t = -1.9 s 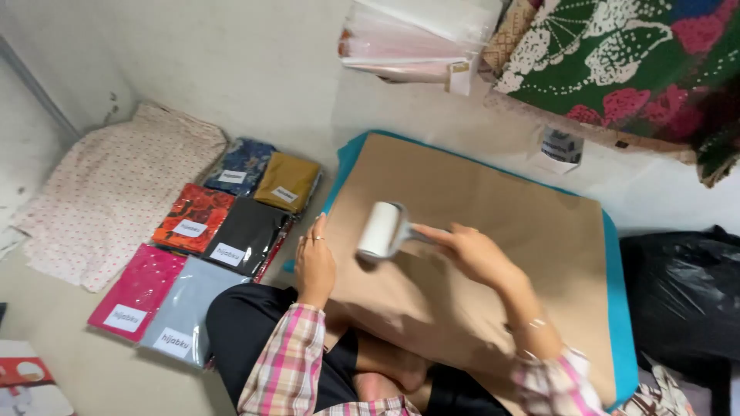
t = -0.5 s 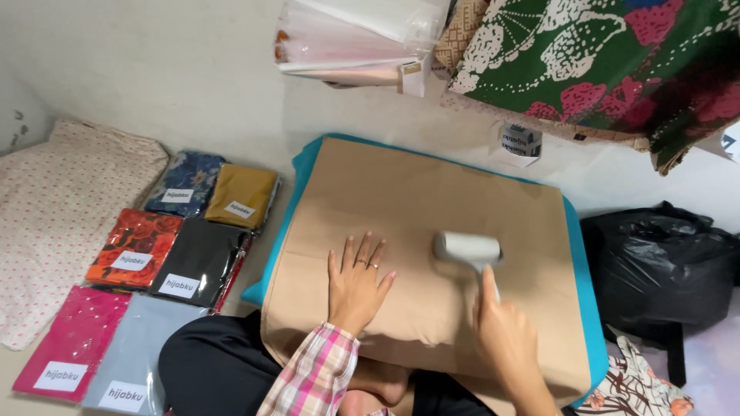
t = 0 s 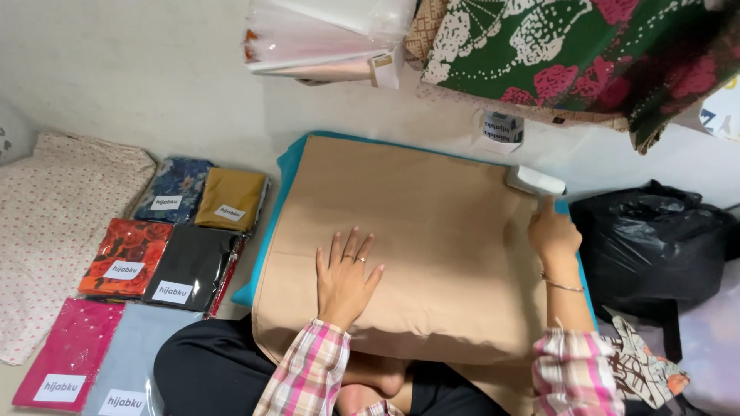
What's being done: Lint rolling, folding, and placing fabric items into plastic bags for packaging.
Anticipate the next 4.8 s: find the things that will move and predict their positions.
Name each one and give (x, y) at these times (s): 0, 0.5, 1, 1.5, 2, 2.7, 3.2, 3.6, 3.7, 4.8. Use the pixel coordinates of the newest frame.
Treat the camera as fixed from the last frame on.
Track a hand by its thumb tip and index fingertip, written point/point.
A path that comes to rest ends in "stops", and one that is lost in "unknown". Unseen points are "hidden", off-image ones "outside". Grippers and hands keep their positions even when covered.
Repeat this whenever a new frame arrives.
white lint roller with grey handle: (539, 186) (544, 282) (438, 250) (315, 247) (339, 167) (452, 182) (502, 246) (547, 187) (549, 228) outside
left hand: (381, 268)/(369, 236) (323, 270)/(308, 237) (299, 269)/(295, 240) (297, 262)/(269, 228) (319, 268)/(309, 239) (316, 268)/(300, 235) (314, 268)/(297, 236) (315, 268)/(301, 238) (313, 269)/(297, 236) (308, 258)/(285, 231)
right hand: (537, 215)/(551, 198) (556, 333)/(567, 303) (496, 279)/(473, 248) (363, 281)/(341, 254) (363, 200)/(361, 179) (458, 218)/(468, 192) (513, 295)/(522, 261) (545, 222)/(556, 202) (548, 268)/(562, 242) outside

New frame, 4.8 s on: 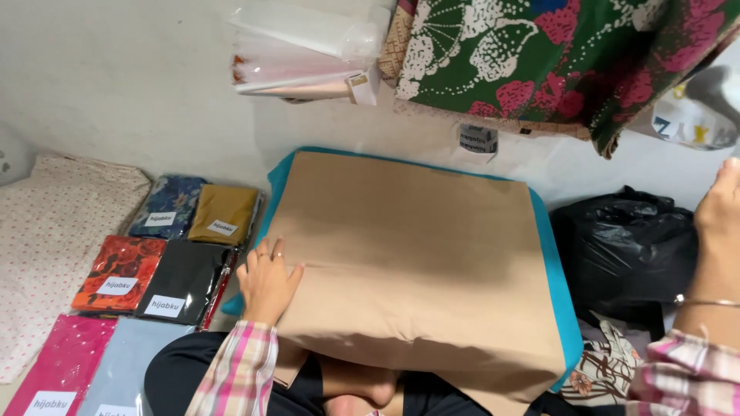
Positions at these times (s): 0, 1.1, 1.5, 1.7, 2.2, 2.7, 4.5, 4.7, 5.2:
white lint roller with grey handle: (723, 98) (650, 165) stops
tan fabric with red tag: (407, 263) (414, 265) (425, 258) (418, 256) (420, 304) (412, 306) (431, 301) (436, 275) (421, 260)
left hand: (300, 266)/(278, 240) (300, 195)/(297, 190) (312, 170)/(300, 159) (298, 185)/(290, 149) (256, 289)/(267, 290) (272, 250)/(254, 239) (238, 158)/(220, 151) (271, 155)/(259, 148) (298, 159)/(294, 153)
right hand: (731, 164)/(715, 170) (519, 216)/(536, 212) (539, 202)/(541, 196) (576, 230)/(575, 220) (578, 320)/(568, 313) (546, 265)/(541, 250) unknown

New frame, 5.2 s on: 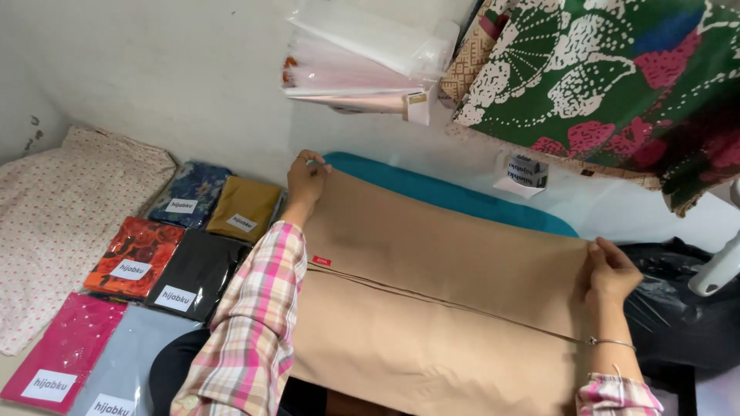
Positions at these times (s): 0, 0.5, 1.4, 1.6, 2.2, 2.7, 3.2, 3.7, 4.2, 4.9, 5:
white lint roller with grey handle: (724, 263) (724, 263) (724, 263) (724, 263) (724, 263) (724, 263) (724, 263) (501, 248) (373, 239) (391, 228) (416, 209)
left hand: (324, 171)/(321, 165) (325, 215)/(308, 200) (325, 218)/(314, 201) (328, 198)/(333, 183) (324, 186)/(336, 177) (403, 227)/(399, 210) (358, 220)/(352, 193) (349, 209)/(340, 189) (343, 206)/(335, 178) (360, 220)/(354, 194) (365, 227)/(355, 197)
right hand: (594, 248)/(599, 241) (578, 312)/(591, 295) (583, 296)/(599, 284) (580, 271)/(587, 248) (576, 253)/(577, 245) (434, 250)/(436, 227) (667, 289)/(652, 283) outside/(716, 283) (399, 283)/(395, 246) (400, 269)/(408, 239) (418, 251)/(422, 239)

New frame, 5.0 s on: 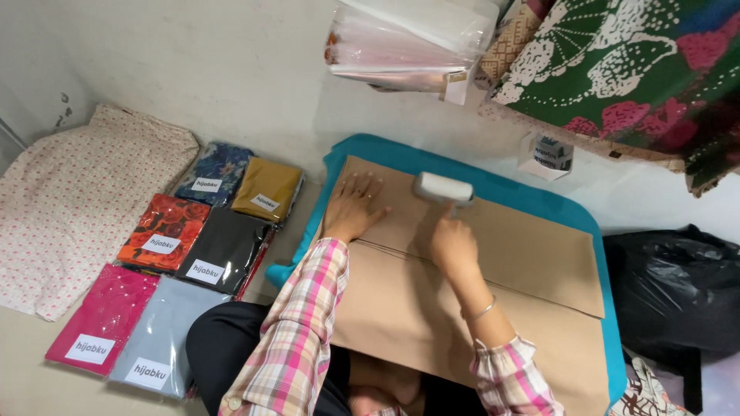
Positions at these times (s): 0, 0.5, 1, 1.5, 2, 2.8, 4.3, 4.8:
white lint roller with grey handle: (446, 193) (498, 211) (554, 260) (589, 317) (443, 250) (408, 242) (598, 248) (598, 255)
left hand: (390, 211)/(380, 182) (394, 221)/(380, 184) (394, 219)/(378, 181) (384, 217)/(373, 181) (365, 253)/(357, 223) (367, 253)/(350, 220) stops
right hand: (443, 236)/(446, 225) (492, 247)/(502, 231) (545, 296)/(561, 278) (579, 359)/(596, 334) (460, 300)/(458, 262) (414, 277)/(417, 249) (581, 281)/(588, 269) (582, 286)/(591, 270)

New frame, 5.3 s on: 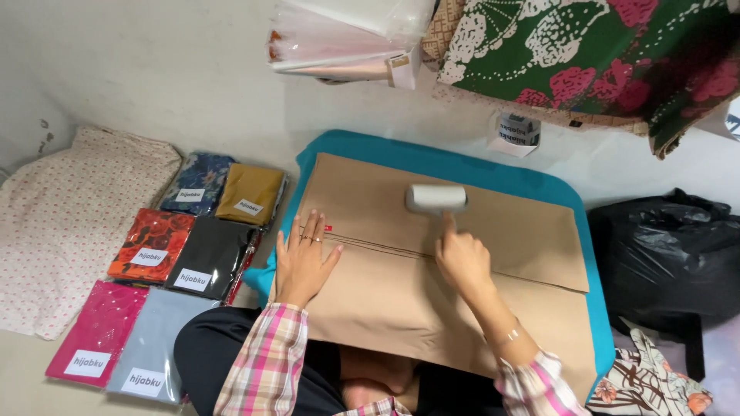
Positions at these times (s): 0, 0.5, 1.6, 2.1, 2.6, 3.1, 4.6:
white lint roller with grey handle: (439, 203) (369, 231) (290, 185) (318, 182) (368, 179) (462, 196) outside
right hand: (445, 239)/(452, 218) (405, 275)/(410, 241) (354, 217)/(362, 200) (401, 215)/(406, 197) (450, 217)/(457, 203) (502, 235)/(511, 224) outside/(737, 176)

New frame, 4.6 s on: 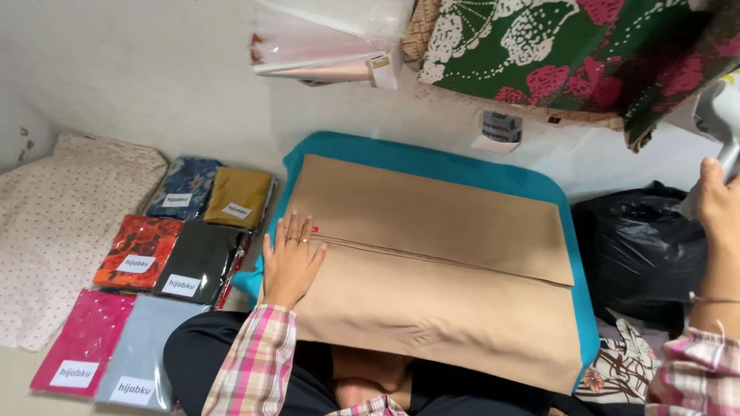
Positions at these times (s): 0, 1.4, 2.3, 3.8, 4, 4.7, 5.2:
white lint roller with grey handle: (721, 133) (672, 204) stops
tan fabric with red tag: (428, 263) (433, 259) (427, 258) (440, 224) (440, 223) (447, 226) (437, 272)
left hand: (323, 248)/(307, 218) (310, 153)/(316, 151) (299, 233)/(306, 214) (307, 163)/(311, 159) (313, 161)/(318, 159) (298, 174)/(299, 169) (298, 209)/(297, 206)
right hand: (714, 162)/(705, 174) (612, 218)/(604, 193) (582, 283)/(582, 254) (590, 216)/(588, 215) (569, 215)/(569, 216) (629, 230)/(626, 227) (588, 243)/(588, 238)

